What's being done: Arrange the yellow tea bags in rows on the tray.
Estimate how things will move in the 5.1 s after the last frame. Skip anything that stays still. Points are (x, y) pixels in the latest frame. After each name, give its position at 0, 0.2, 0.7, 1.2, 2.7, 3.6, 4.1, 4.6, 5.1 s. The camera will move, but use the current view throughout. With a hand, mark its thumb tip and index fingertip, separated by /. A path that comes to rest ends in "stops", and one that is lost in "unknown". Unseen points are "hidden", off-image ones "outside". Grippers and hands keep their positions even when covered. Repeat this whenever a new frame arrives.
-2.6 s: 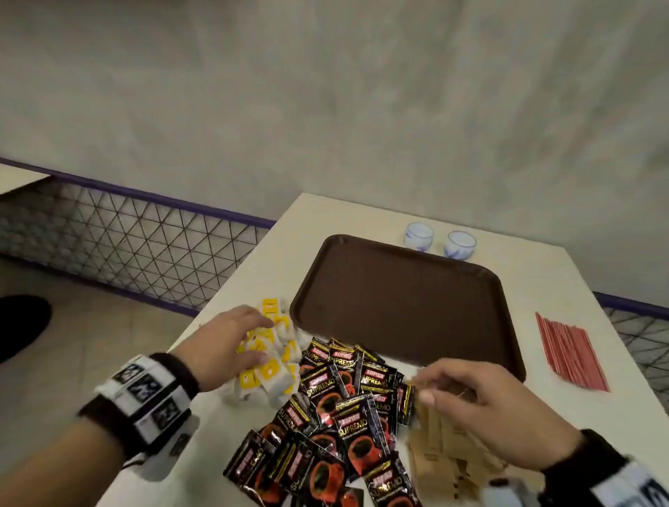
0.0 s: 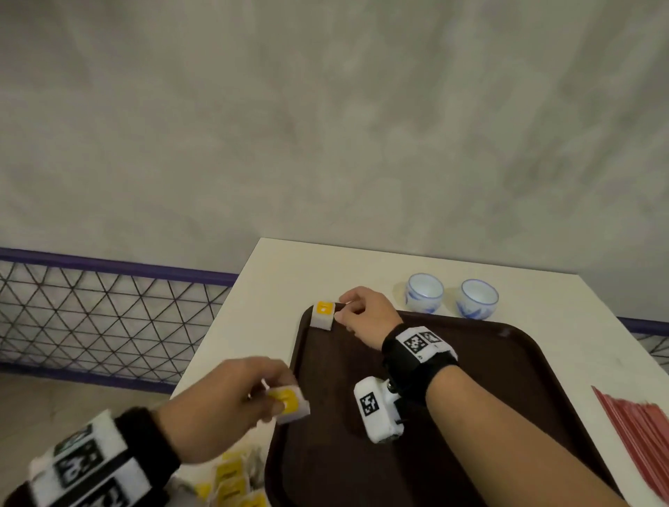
yellow-tagged white tea bag: (290, 402) (312, 365) (323, 332) (320, 322) stops
yellow-tagged white tea bag: hidden hidden (227, 474) (231, 476) (333, 347) (321, 339) (315, 335) stops
yellow-tagged white tea bag: hidden hidden hidden hidden (259, 421) (314, 341) (315, 335) stops
left hand: (282, 403)/(296, 404) (314, 367)/(314, 352) (282, 389)/(280, 356) (242, 486)/(250, 459) (258, 409)/(261, 421) (309, 332)/(317, 320) (242, 397)/(244, 376) outside outside
right hand: (335, 312)/(337, 305) (319, 361)/(313, 357) (327, 334)/(329, 333) (319, 325)/(330, 320) (332, 341)/(331, 339) (338, 346)/(340, 342) (323, 376)/(325, 370) outside outside

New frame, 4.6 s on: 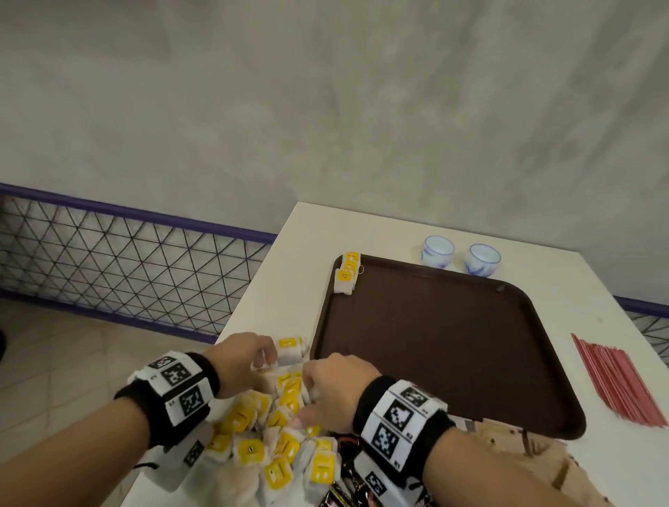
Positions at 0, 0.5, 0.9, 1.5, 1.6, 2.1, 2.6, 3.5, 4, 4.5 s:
yellow-tagged white tea bag: hidden hidden (289, 362) (346, 297) (346, 292) (345, 286) (344, 281) stops
yellow-tagged white tea bag: hidden (289, 403) (334, 356) (391, 332) (398, 327) (391, 312) (367, 313) (348, 284) (349, 291) (349, 291)
yellow-tagged white tea bag: hidden (291, 383) (342, 335) (397, 324) (404, 321) (398, 308) (404, 315) (431, 330) (428, 334) (396, 326)
left hand: (269, 390)/(272, 367) (273, 388)/(269, 377) (283, 361)/(290, 355) (340, 294)/(348, 289) (338, 288)/(348, 284) (385, 287)/(374, 286) (368, 339)/(361, 322) (346, 296)/(331, 287) (343, 293)/(334, 283) (404, 326)/(400, 311)
right hand: (292, 417)/(314, 386) (299, 395)/(306, 390) (343, 348)/(353, 348) (395, 334)/(410, 335) (402, 334)/(416, 333) (394, 319)/(407, 319) (405, 315)/(412, 318) (431, 331)/(435, 335) (429, 336)/(433, 339) (403, 329)/(398, 327)

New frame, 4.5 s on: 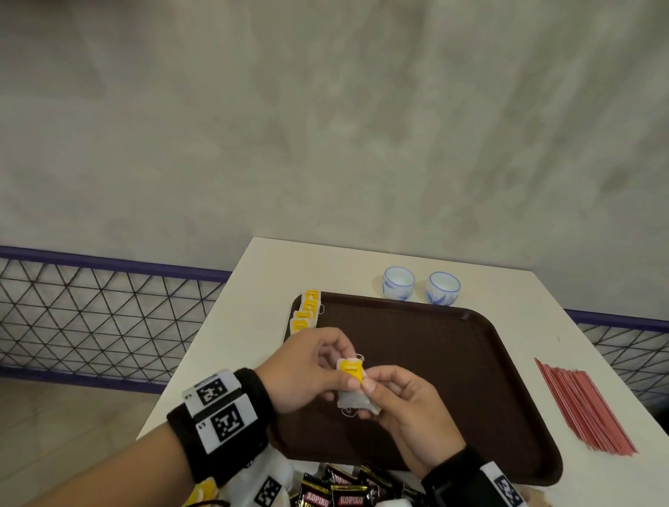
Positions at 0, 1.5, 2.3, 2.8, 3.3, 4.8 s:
yellow-tagged white tea bag: (353, 383) (365, 392) (359, 412) (346, 395) (301, 366) (292, 369)
yellow-tagged white tea bag: hidden (230, 406) (230, 406) (230, 406) (234, 406) (287, 400)
left hand: (361, 383)/(357, 365) (372, 405)/(361, 384) (354, 425)/(352, 400) (322, 439)/(320, 411) (230, 394)/(216, 377) (293, 409)/(299, 378)
right hand: (361, 386)/(357, 382) (367, 404)/(373, 373) (364, 410)/(365, 402) (353, 390)/(349, 374) (303, 364)/(301, 347) (304, 383)/(308, 372)

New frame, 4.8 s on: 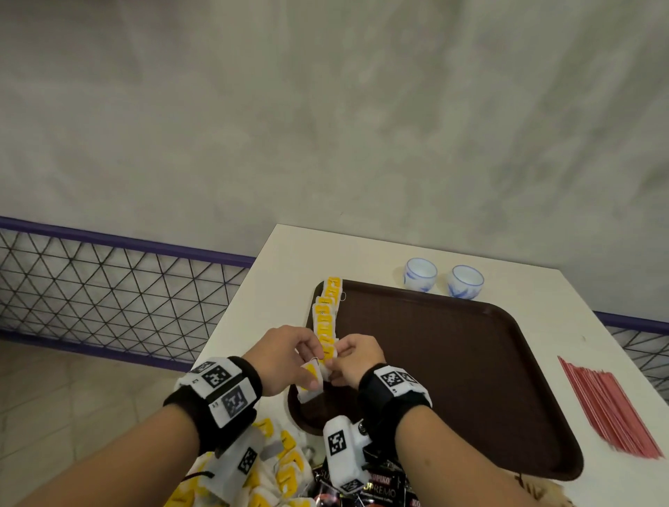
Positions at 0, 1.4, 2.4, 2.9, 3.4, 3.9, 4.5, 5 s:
yellow-tagged white tea bag: hidden hidden (261, 433) (267, 430) (267, 393) (285, 386) (312, 391) (306, 397)
yellow-tagged white tea bag: hidden hidden hidden (286, 465) (293, 466) (320, 380) (323, 366) (313, 369)
left hand: (317, 387)/(322, 359) (299, 353)/(295, 316) (277, 448)/(277, 401) (275, 444)/(272, 419) (283, 411)/(276, 378) (305, 401)/(295, 388) (310, 398)/(317, 367) (271, 394)/(261, 371)
right hand: (326, 365)/(330, 355) (318, 349)/(309, 342) (358, 370)/(347, 344) (296, 466)/(305, 450) (293, 460)/(305, 461) (324, 375)/(322, 376) (329, 373)/(329, 367) (311, 456)/(318, 427)

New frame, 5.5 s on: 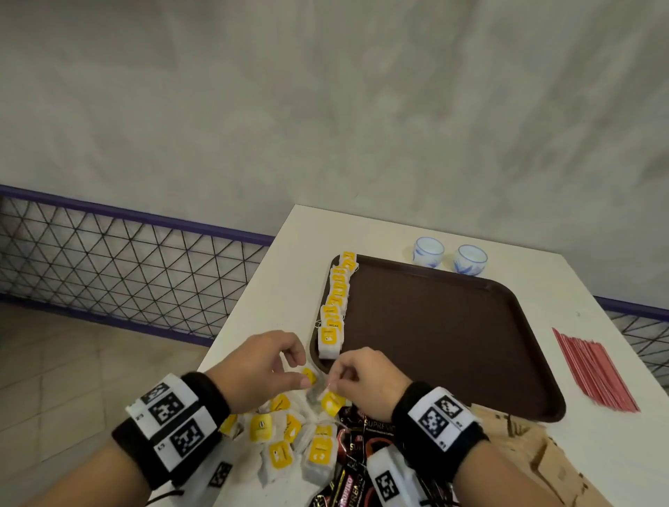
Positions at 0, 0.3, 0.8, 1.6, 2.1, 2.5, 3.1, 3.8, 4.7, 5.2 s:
yellow-tagged white tea bag: (332, 401) (341, 384) (347, 349) (333, 349) (333, 347) (325, 346) (328, 344) stops
yellow-tagged white tea bag: hidden hidden hidden hidden hidden (298, 379) (320, 341) (387, 340) (372, 264) (363, 257)
yellow-tagged white tea bag: hidden hidden hidden hidden hidden hidden hidden (285, 402) (339, 261) (352, 257)
left hand: (313, 381)/(305, 363) (349, 389)/(340, 375) (329, 364)/(318, 350) (264, 372)/(256, 357) (310, 363)/(302, 343) (313, 380)/(302, 361) (320, 348)/(318, 321) (280, 408)/(275, 405) (345, 256)/(350, 263) (347, 267)/(349, 254)
right hand: (332, 381)/(328, 390) (338, 367)/(337, 373) (359, 348)/(358, 347) (329, 348)/(337, 342) (333, 356)/(336, 335) (336, 348)/(329, 327) (320, 355)/(318, 328) (392, 351)/(388, 335) (374, 269)/(377, 265) (370, 262)/(375, 256)

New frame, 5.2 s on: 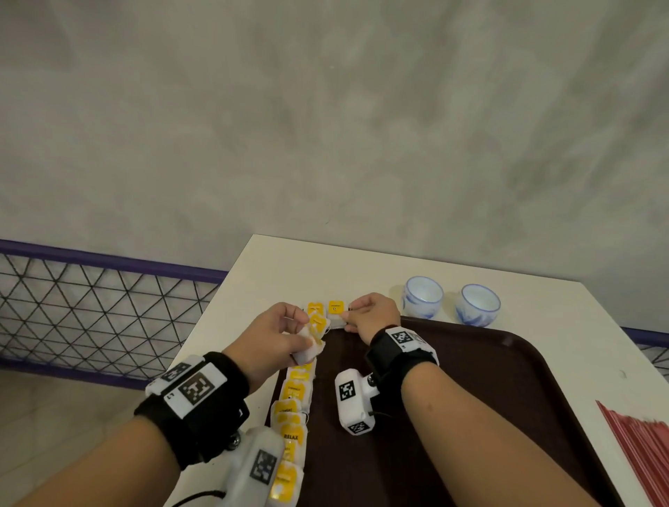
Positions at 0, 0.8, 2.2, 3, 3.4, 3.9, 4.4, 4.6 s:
yellow-tagged white tea bag: (308, 343) (352, 325) (332, 327) (327, 355) stops
left hand: (308, 343)/(310, 324) (319, 329)/(318, 302) (300, 327)/(306, 291) outside outside outside outside outside
right hand: (346, 317)/(352, 310) (359, 326)/(362, 326) (354, 324)/(353, 318) outside outside outside outside (400, 485)/(393, 492)

